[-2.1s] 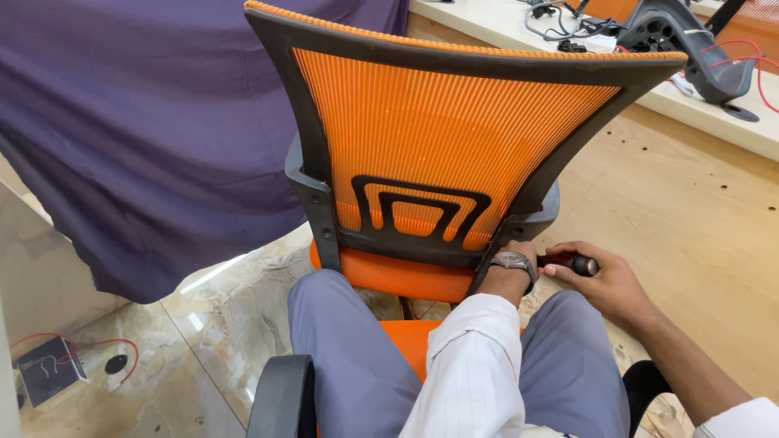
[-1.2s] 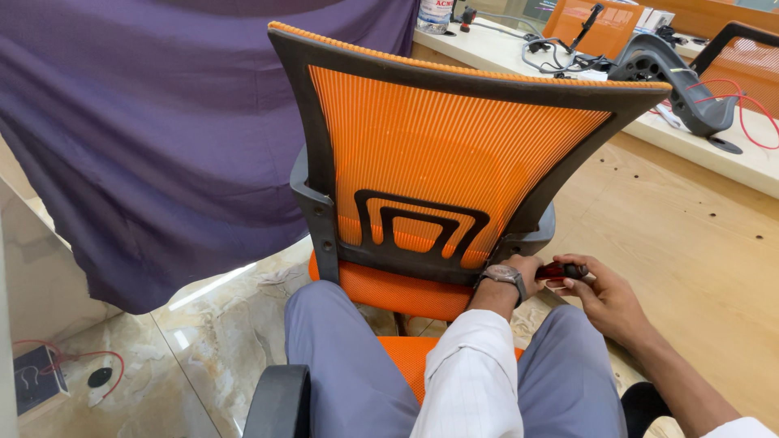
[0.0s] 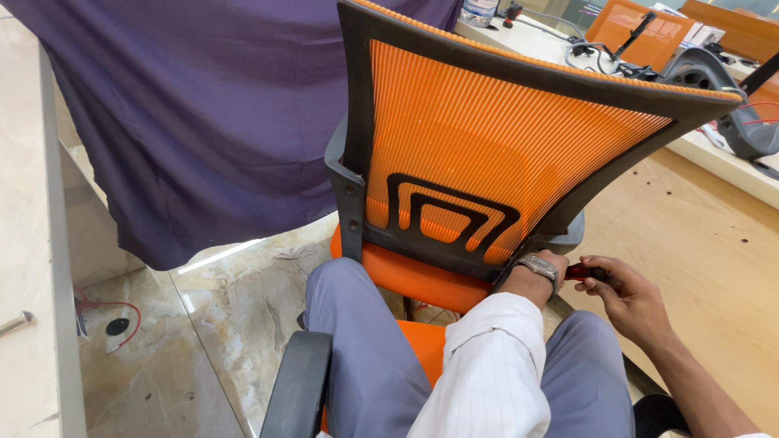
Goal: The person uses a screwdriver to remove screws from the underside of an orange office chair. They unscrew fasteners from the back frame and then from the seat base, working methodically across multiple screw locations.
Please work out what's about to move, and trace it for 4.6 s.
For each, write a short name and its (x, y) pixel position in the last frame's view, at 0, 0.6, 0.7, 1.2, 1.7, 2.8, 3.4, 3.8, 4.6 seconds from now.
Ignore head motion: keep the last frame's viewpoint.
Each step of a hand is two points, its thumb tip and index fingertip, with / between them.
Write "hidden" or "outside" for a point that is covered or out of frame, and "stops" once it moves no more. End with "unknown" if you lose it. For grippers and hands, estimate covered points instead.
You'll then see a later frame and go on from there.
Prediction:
right hand: (595, 280)/(585, 262) (590, 279)/(585, 260) (592, 280)/(586, 260) (593, 279)/(583, 261) (581, 281)/(588, 269) (586, 285)/(590, 265) (590, 292)/(579, 270) (589, 291)/(591, 267) (582, 293)/(584, 272)

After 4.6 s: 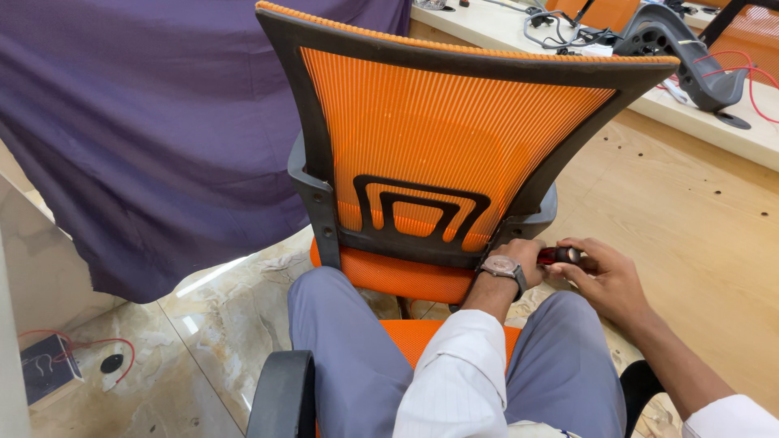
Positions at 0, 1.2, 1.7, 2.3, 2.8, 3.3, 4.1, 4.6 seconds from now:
right hand: (559, 267)/(560, 246) (560, 252)/(553, 247) (555, 252)/(566, 253) (565, 279)/(565, 261) (565, 265)/(561, 246) (570, 257)/(565, 240) (564, 262)/(558, 244) (557, 270)/(554, 250)

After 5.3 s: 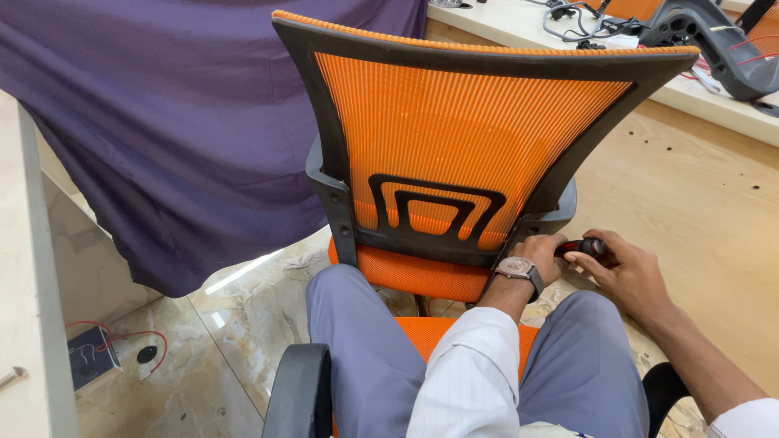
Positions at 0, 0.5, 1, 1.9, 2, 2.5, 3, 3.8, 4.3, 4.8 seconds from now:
right hand: (575, 260)/(584, 240) (571, 260)/(579, 239) (578, 256)/(579, 232) (581, 266)/(576, 243) (580, 267)/(581, 247) (582, 269)/(582, 247) (584, 260)/(581, 246) (584, 270)/(575, 251) (587, 268)/(576, 254) (591, 272)/(581, 260)

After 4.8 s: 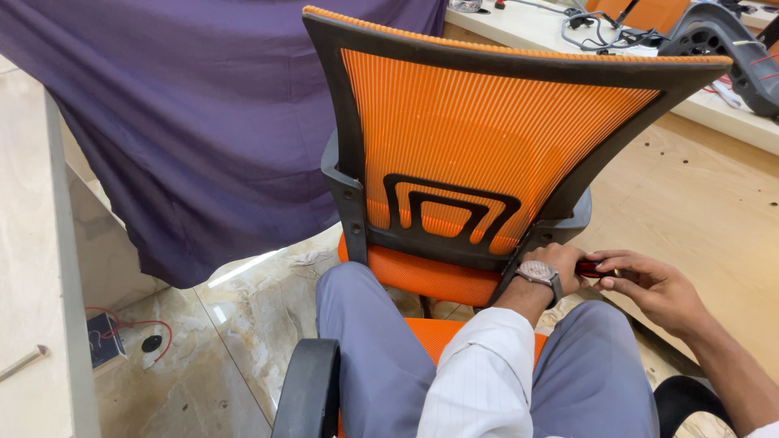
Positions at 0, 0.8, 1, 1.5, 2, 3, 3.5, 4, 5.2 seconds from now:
left hand: (584, 283)/(583, 260) (577, 269)/(583, 258) (581, 274)/(581, 259) (590, 278)/(587, 258) (586, 281)/(584, 263) (581, 279)/(581, 259) (579, 277)/(581, 259) (581, 278)/(581, 258) (577, 286)/(568, 263)
right hand: (606, 282)/(596, 270) (604, 264)/(600, 240) (606, 268)/(595, 250) (604, 267)/(596, 252) (607, 275)/(595, 256) (604, 279)/(592, 260) (595, 276)/(587, 259) (596, 274)/(587, 258) (594, 271)/(599, 253)

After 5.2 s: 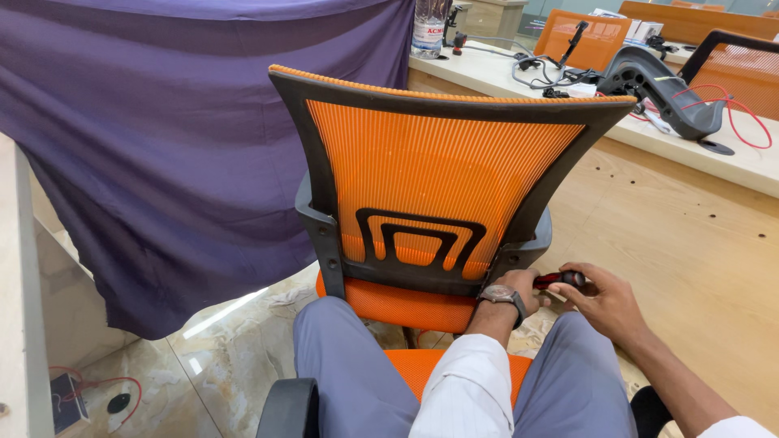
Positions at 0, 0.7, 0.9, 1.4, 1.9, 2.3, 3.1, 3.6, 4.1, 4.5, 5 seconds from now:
left hand: (546, 304)/(537, 282) (555, 293)/(552, 273) (553, 292)/(548, 273) (546, 293)/(545, 274) (563, 297)/(543, 283) (550, 296)/(549, 275) (545, 300)/(545, 280) (560, 296)/(549, 276) (565, 299)/(552, 274) (564, 295)/(552, 274) (555, 296)/(553, 273)

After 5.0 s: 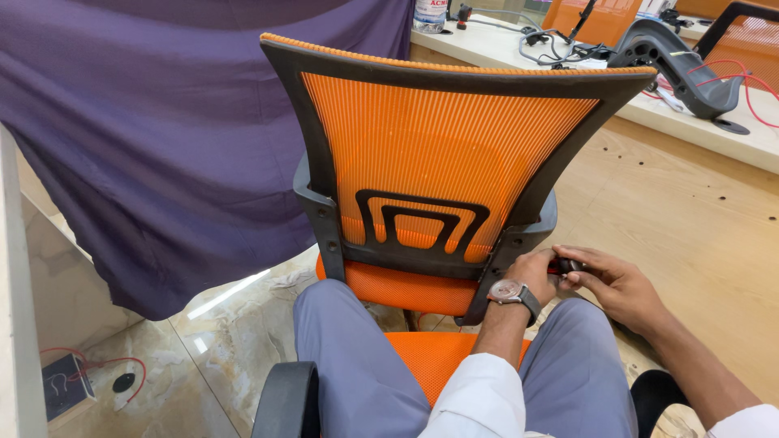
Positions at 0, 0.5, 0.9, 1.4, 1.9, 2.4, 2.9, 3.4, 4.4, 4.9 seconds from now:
left hand: (558, 278)/(557, 255) (544, 275)/(548, 251) (551, 273)/(545, 258) (552, 271)/(547, 254) (546, 272)/(547, 252) (558, 284)/(544, 259) (550, 276)/(549, 256) (547, 280)/(543, 266) (560, 271)/(548, 254) (555, 270)/(545, 253)

